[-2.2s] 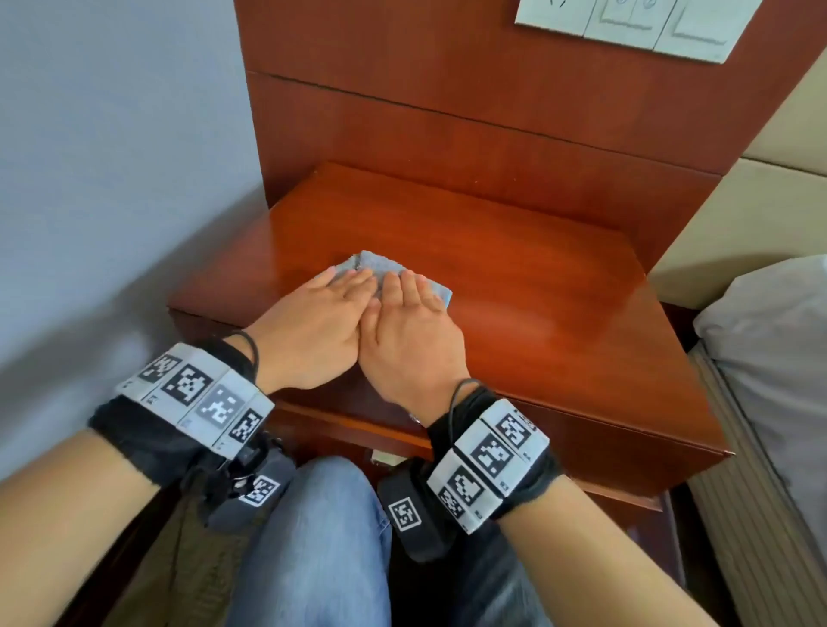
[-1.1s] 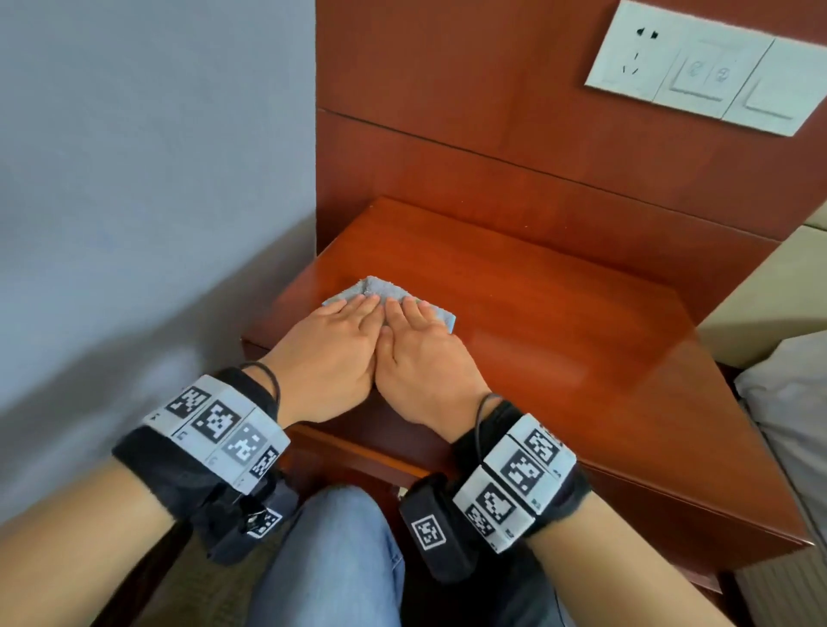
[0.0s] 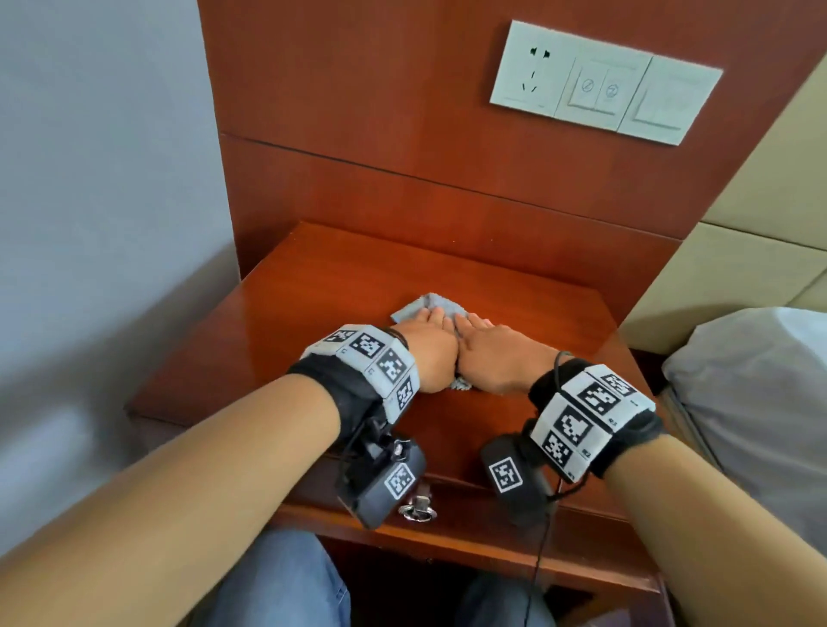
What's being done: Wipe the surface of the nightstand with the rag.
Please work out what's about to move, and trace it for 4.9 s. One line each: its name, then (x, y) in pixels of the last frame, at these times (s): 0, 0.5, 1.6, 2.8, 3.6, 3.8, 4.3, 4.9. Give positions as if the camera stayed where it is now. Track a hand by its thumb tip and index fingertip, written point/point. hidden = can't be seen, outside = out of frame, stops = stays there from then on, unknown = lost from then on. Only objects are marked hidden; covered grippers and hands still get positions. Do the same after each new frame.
blue-grey rag: (435, 318) (380, 301) (314, 223) (565, 274) (584, 285) (580, 299) (468, 309) (310, 282)
left hand: (443, 356)/(450, 309) (377, 343)/(379, 293) (309, 253)/(309, 218) (557, 308)/(563, 275) (592, 328)/(589, 290) (583, 343)/(580, 303) (470, 329)/(472, 297) (313, 309)/(310, 274)
right hand: (463, 345)/(460, 314) (387, 334)/(387, 293) (320, 245)/(322, 222) (578, 296)/(578, 277) (596, 319)/(601, 291) (591, 334)/(590, 309) (469, 331)/(479, 300) (312, 301)/(322, 269)

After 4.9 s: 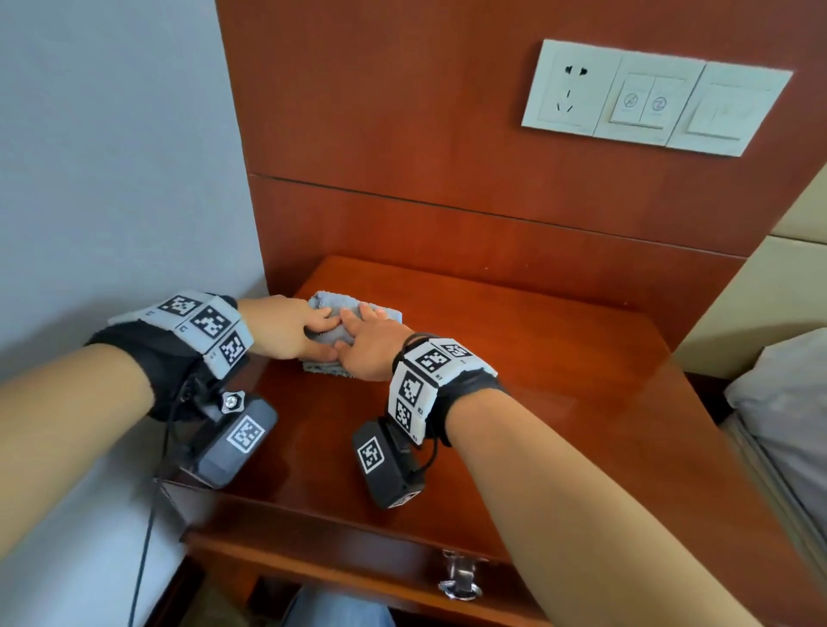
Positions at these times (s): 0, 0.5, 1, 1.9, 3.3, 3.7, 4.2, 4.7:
blue-grey rag: (339, 323) (505, 365) (686, 436) (701, 473) (276, 403) (236, 384) (361, 364) (542, 420)
left hand: (342, 353)/(338, 313) (512, 392)/(504, 350) (698, 478)/(669, 424) (752, 532)/(708, 489) (247, 450)/(272, 419) (206, 431)/(236, 394) (358, 376)/(372, 361) (576, 503)/(538, 435)
right hand: (341, 345)/(350, 308) (517, 393)/(509, 357) (707, 468)/(688, 421) (753, 513)/(721, 461) (264, 436)/(309, 394) (224, 411)/(254, 364) (365, 386)/(364, 344) (548, 465)/(548, 387)

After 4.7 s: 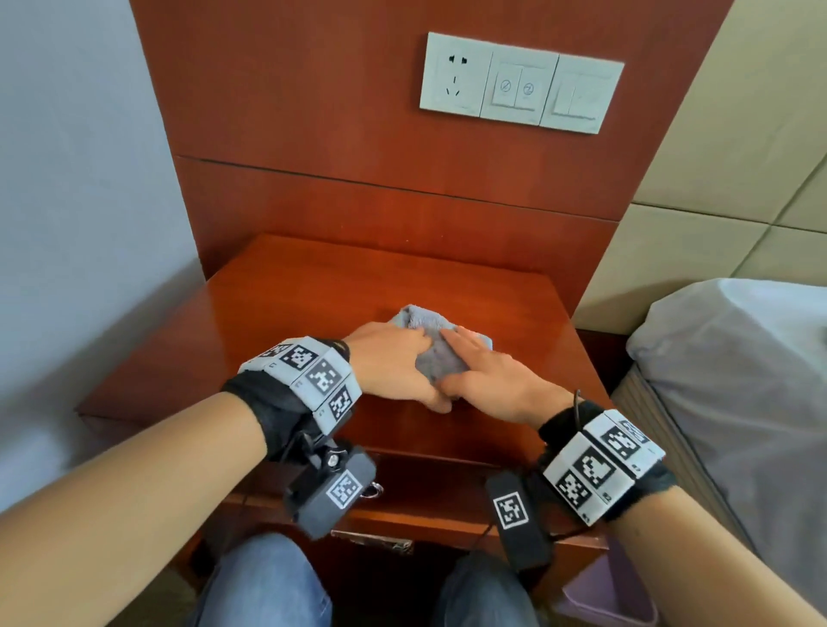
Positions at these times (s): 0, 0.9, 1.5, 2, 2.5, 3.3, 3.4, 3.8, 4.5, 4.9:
blue-grey rag: (434, 349) (461, 427) (485, 381) (481, 379) (248, 352) (288, 328) (383, 328) (574, 380) (576, 393) (562, 374)
left hand: (456, 408)/(435, 365) (461, 456)/(443, 422) (455, 339)/(436, 355) (412, 318)/(414, 331) (135, 310)/(157, 321) (156, 298)/(172, 305) (213, 285)/(226, 297) (414, 300)/(419, 307) (447, 345)/(449, 354) (449, 314)/(452, 323)
right hand: (436, 382)/(443, 326) (466, 470)/(439, 384) (503, 330)/(524, 322) (413, 395)/(450, 348) (164, 393)/(210, 335) (241, 341)/(272, 305) (346, 337)/(369, 306) (544, 371)/(547, 379) (540, 383)/(554, 357) (523, 369)/(544, 349)

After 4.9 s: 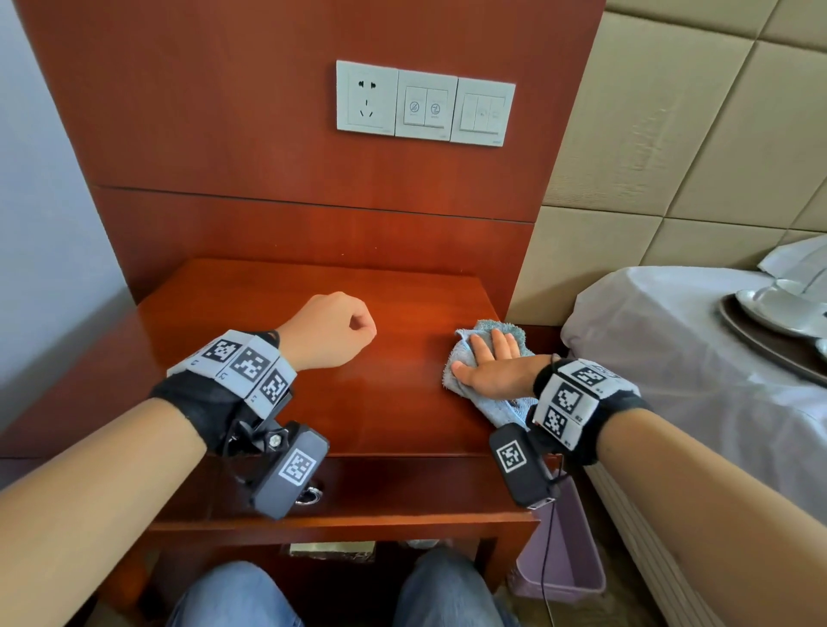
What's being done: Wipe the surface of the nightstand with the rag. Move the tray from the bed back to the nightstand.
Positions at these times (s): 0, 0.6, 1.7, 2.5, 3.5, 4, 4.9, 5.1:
blue-grey rag: (488, 366) (471, 315) (233, 274) (118, 372) (466, 384) (555, 382) (722, 354) (713, 348)
left hand: (373, 320)/(379, 328) (360, 280)/(360, 294) (81, 260)/(95, 262) (62, 318)/(85, 319) (441, 333)/(447, 336) (523, 344)/(525, 347) (742, 320)/(735, 314) (725, 322)/(715, 314)
right hand: (451, 364)/(473, 345) (438, 309)/(462, 293) (164, 272)/(206, 261) (29, 409)/(34, 380) (425, 403)/(412, 365) (546, 370)/(540, 350) (788, 328)/(762, 344) (820, 358)/(798, 381)

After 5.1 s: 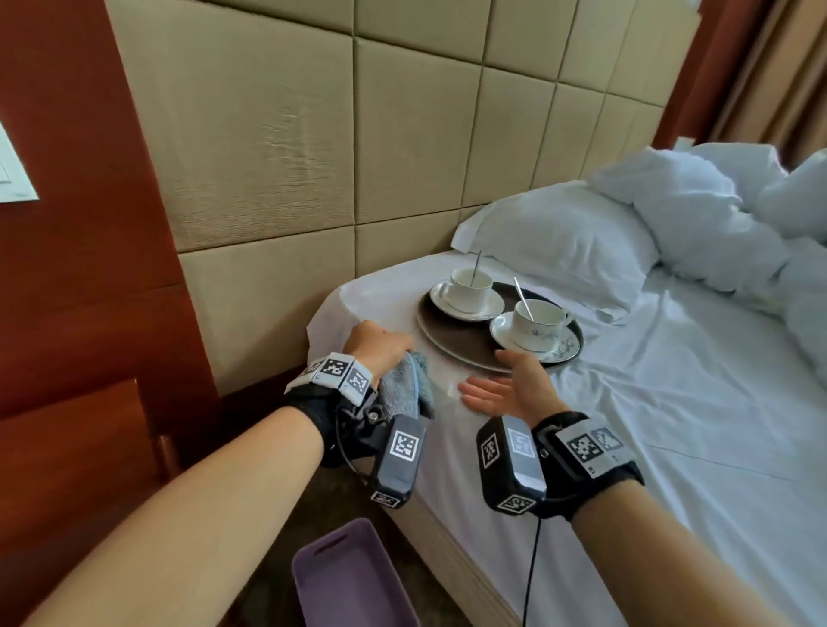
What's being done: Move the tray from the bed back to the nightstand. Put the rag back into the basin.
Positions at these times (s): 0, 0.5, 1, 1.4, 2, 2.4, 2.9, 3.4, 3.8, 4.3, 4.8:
blue-grey rag: (406, 383) (416, 365) (375, 396) (344, 403) outside outside hidden hidden hidden outside (257, 499)
round dark tray with teacups: (500, 327) (498, 328) (492, 340) (425, 340) (156, 391) outside outside outside outside outside outside
left hand: (411, 347)/(393, 349) (425, 330)/(419, 338) (364, 351)/(363, 354) (349, 357)/(320, 363) outside outside unknown
right hand: (487, 356)/(485, 372) (486, 370)/(472, 363) (494, 384)/(496, 371) (453, 397)/(446, 377) (204, 466)/(194, 440) outside outside outside outside unknown

